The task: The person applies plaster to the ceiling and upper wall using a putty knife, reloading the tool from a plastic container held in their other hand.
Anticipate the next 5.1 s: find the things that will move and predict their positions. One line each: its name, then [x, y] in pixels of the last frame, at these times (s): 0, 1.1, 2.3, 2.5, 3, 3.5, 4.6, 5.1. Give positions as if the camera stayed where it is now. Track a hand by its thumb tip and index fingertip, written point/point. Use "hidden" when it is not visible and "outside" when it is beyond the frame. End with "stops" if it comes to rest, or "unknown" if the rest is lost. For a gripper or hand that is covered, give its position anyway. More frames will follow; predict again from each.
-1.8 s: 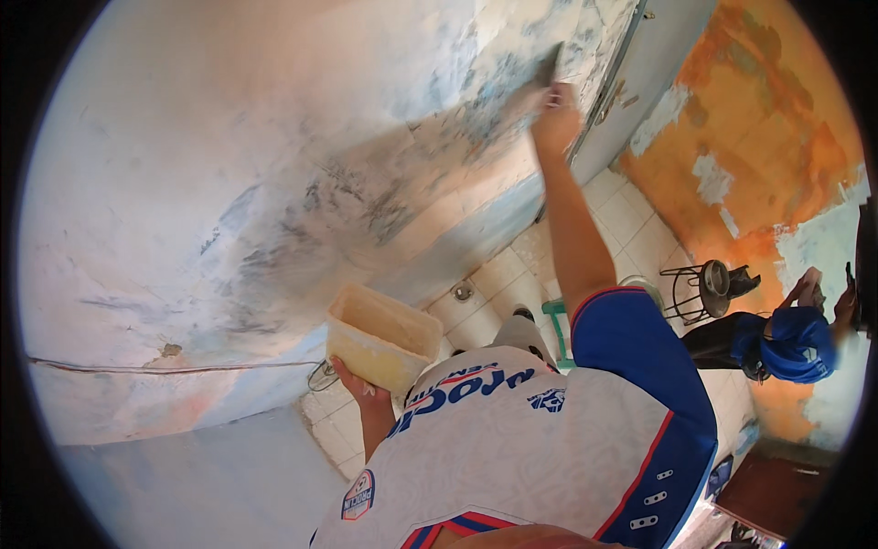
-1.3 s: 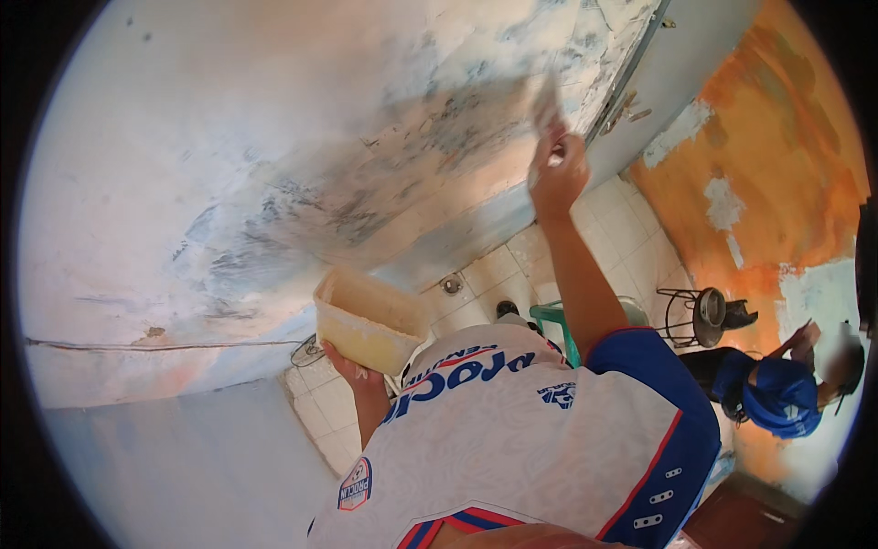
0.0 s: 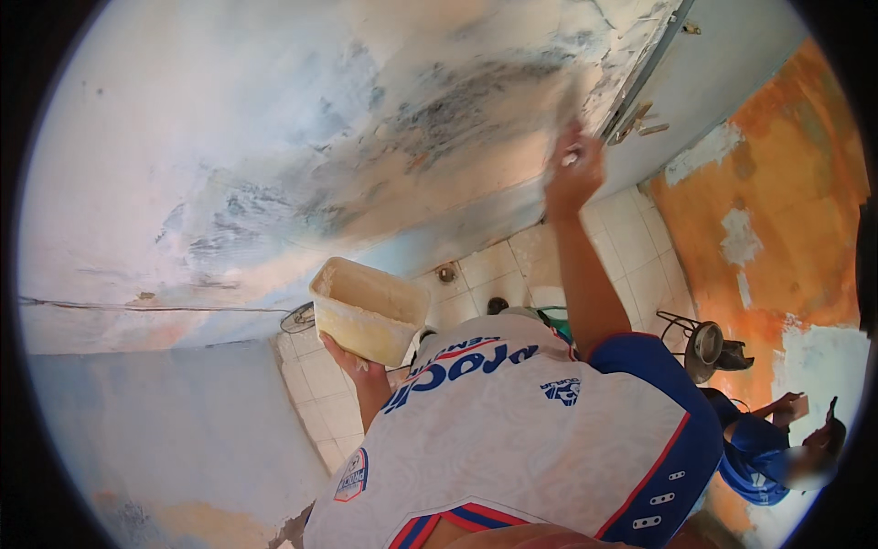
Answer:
translucent plastic plaster container: [369, 310] [307, 322] [306, 313] [304, 312] [306, 309] hidden [295, 322] [304, 326]
red putty knife: [571, 113] [370, 173] [373, 238] [568, 154] [387, 205] [356, 174] [458, 85] [561, 101]
left hand: [321, 337]/[337, 308] [264, 331]/[284, 308] [261, 324]/[283, 302] [259, 324]/[282, 300] [270, 325]/[285, 302] unknown
right hand: [553, 141]/[558, 139] [378, 207]/[382, 195] [380, 250]/[381, 239] [552, 170]/[556, 173] [394, 206]/[397, 201] [365, 194]/[368, 183] [439, 119]/[449, 114] [533, 110]/[536, 113]

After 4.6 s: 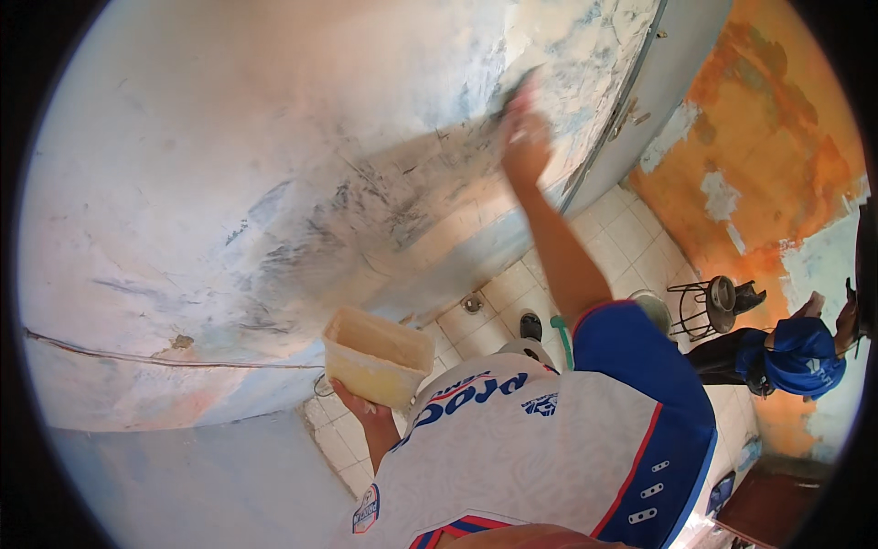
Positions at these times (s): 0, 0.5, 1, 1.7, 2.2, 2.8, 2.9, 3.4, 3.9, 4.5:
translucent plastic plaster container: [376, 357] [384, 360] [402, 348] [403, 361] [394, 366] [395, 362] stops
red putty knife: [523, 95] [602, 97] [539, 137] [550, 133] [397, 228] [397, 198] [449, 201] [407, 182] [518, 77] [532, 75]
left hand: [334, 384]/[342, 355] [341, 384]/[352, 355] [364, 374]/[365, 348] [355, 385]/[367, 355] [345, 388]/[358, 359] [348, 387]/[360, 359] [347, 380]/[361, 354] stops
right hand: [510, 123]/[517, 119] [584, 107]/[584, 109] [545, 162]/[550, 165] [553, 160]/[555, 157] [432, 241]/[431, 233] [410, 231]/[409, 219] [458, 206]/[461, 199] [440, 189]/[445, 167] [504, 110]/[516, 88] [514, 99]/[523, 85]

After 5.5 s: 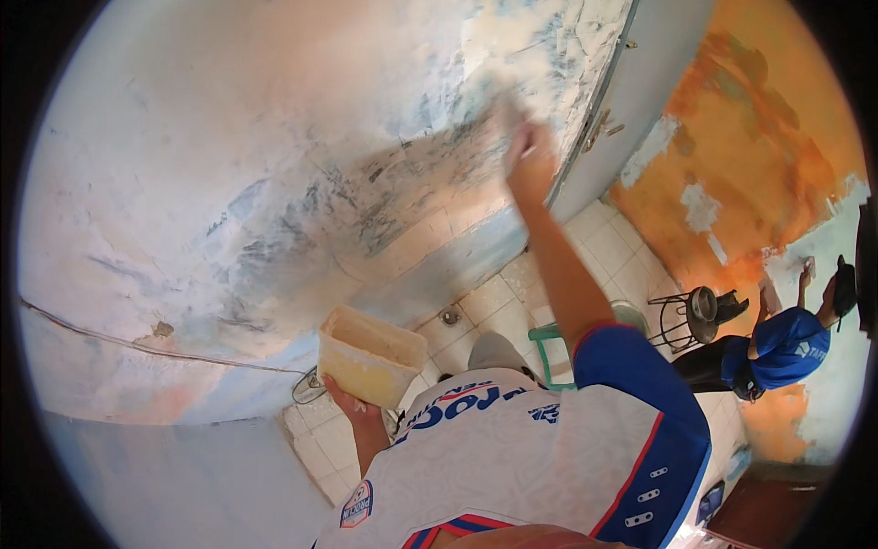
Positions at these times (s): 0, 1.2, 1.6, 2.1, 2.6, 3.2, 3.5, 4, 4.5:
translucent plastic plaster container: hidden [416, 318] [419, 319] [397, 329] [359, 338] [360, 334] [370, 322] [362, 326] [354, 330]
red putty knife: [516, 124] [486, 187] [489, 133] [593, 125] [437, 238] [433, 225] [588, 67] [524, 93] [368, 243]
right hand: [521, 132]/[522, 129] [492, 189]/[491, 182] [480, 162]/[490, 139] [585, 130]/[586, 133] [438, 245]/[440, 233] [442, 230]/[447, 224] [576, 81]/[584, 81] [528, 118]/[534, 115] [401, 251]/[398, 240]

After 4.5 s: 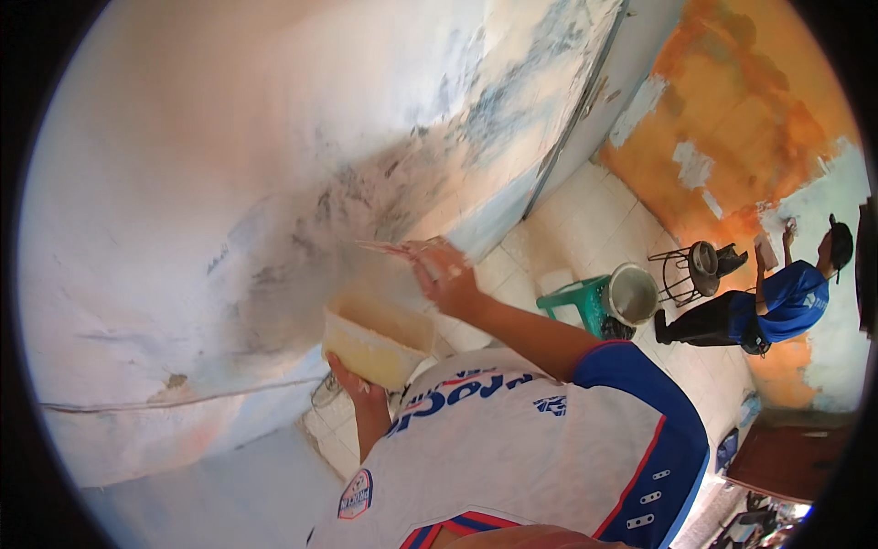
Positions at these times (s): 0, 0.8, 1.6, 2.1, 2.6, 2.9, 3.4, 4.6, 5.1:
translucent plastic plaster container: [377, 338] [397, 308] [481, 256] [510, 244] [514, 242] [520, 236] [528, 235] [494, 236] [463, 276]
red putty knife: [387, 248] [432, 280] [536, 244] [554, 237] [543, 247] [548, 237] [545, 234] [588, 132] [629, 39]
left hand: [328, 353]/[344, 324] [338, 335]/[341, 273] [423, 322]/[394, 257] [458, 300]/[416, 227] [474, 294]/[416, 211] [498, 284]/[419, 211] [510, 262]/[427, 203] [456, 266]/[462, 234] [433, 306]/[440, 272]
right hand: [423, 251]/[420, 240] [488, 265]/[478, 241] [547, 242]/[523, 237] [563, 240]/[541, 233] [555, 248]/[533, 245] [554, 243]/[535, 233] [552, 246]/[533, 239] [613, 125]/[587, 108] [637, 46]/[633, 33]

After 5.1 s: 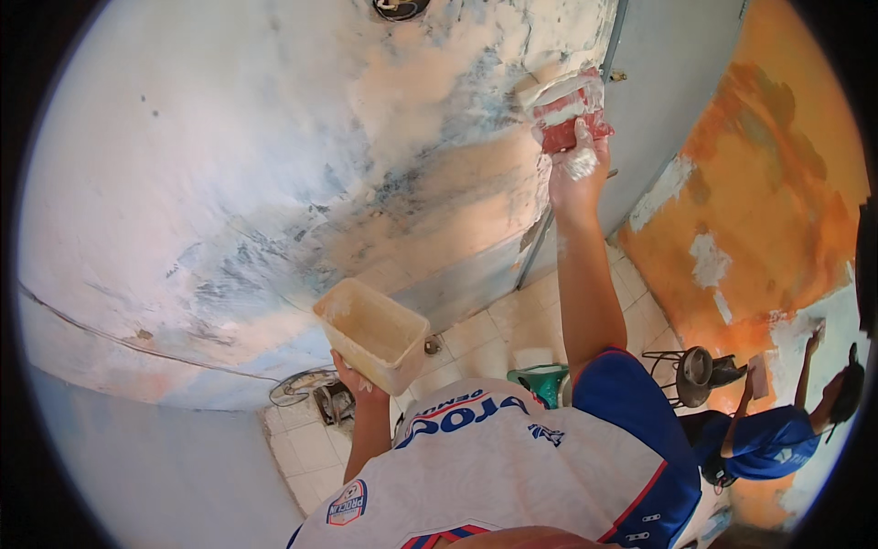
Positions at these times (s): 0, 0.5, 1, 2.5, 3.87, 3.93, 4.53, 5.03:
translucent plastic plaster container: [372, 334] [297, 375] [282, 376] [300, 359] [293, 383] stops
red putty knife: [569, 113] [352, 187] [369, 176] [497, 88] [430, 191] [456, 166] [519, 150] [495, 161]
left hand: [335, 350]/[353, 324] [276, 384]/[291, 362] [255, 387]/[269, 365] [266, 370]/[286, 351] [262, 391]/[279, 371] [262, 393]/[278, 372] [253, 394]/[270, 374] [259, 389]/[277, 370]
right hand: [576, 121]/[579, 104] [364, 219]/[359, 184] [373, 190]/[379, 171] [483, 128]/[489, 111] [400, 231]/[405, 210] [449, 185]/[460, 164] [482, 159]/[485, 160] [494, 182]/[501, 169]

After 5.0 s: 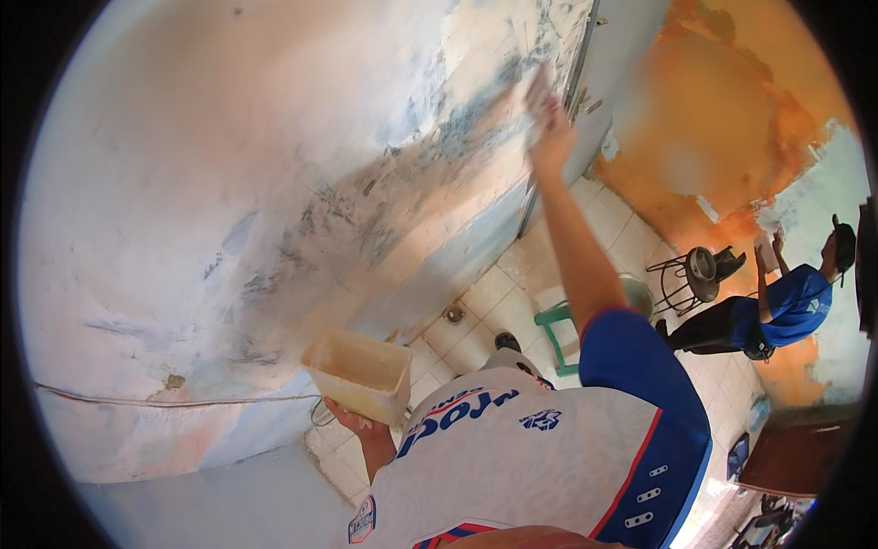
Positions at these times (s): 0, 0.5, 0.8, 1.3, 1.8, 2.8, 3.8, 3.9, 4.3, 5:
translucent plastic plaster container: [358, 375] hidden hidden hidden [356, 389] [356, 388] [369, 371] [378, 365] [403, 350] [430, 321]
red putty knife: [540, 93] [426, 151] [521, 45] [548, 61] [539, 87] [433, 186] [459, 113] [398, 183] [488, 85] [448, 140]
right hand: [545, 110]/[544, 100] [445, 174]/[445, 151] [505, 77]/[507, 66] [524, 80]/[523, 74] [512, 103]/[514, 85] [448, 188]/[447, 172] [461, 143]/[460, 130] [421, 222]/[415, 202] [476, 118]/[481, 96] [462, 167]/[460, 139]

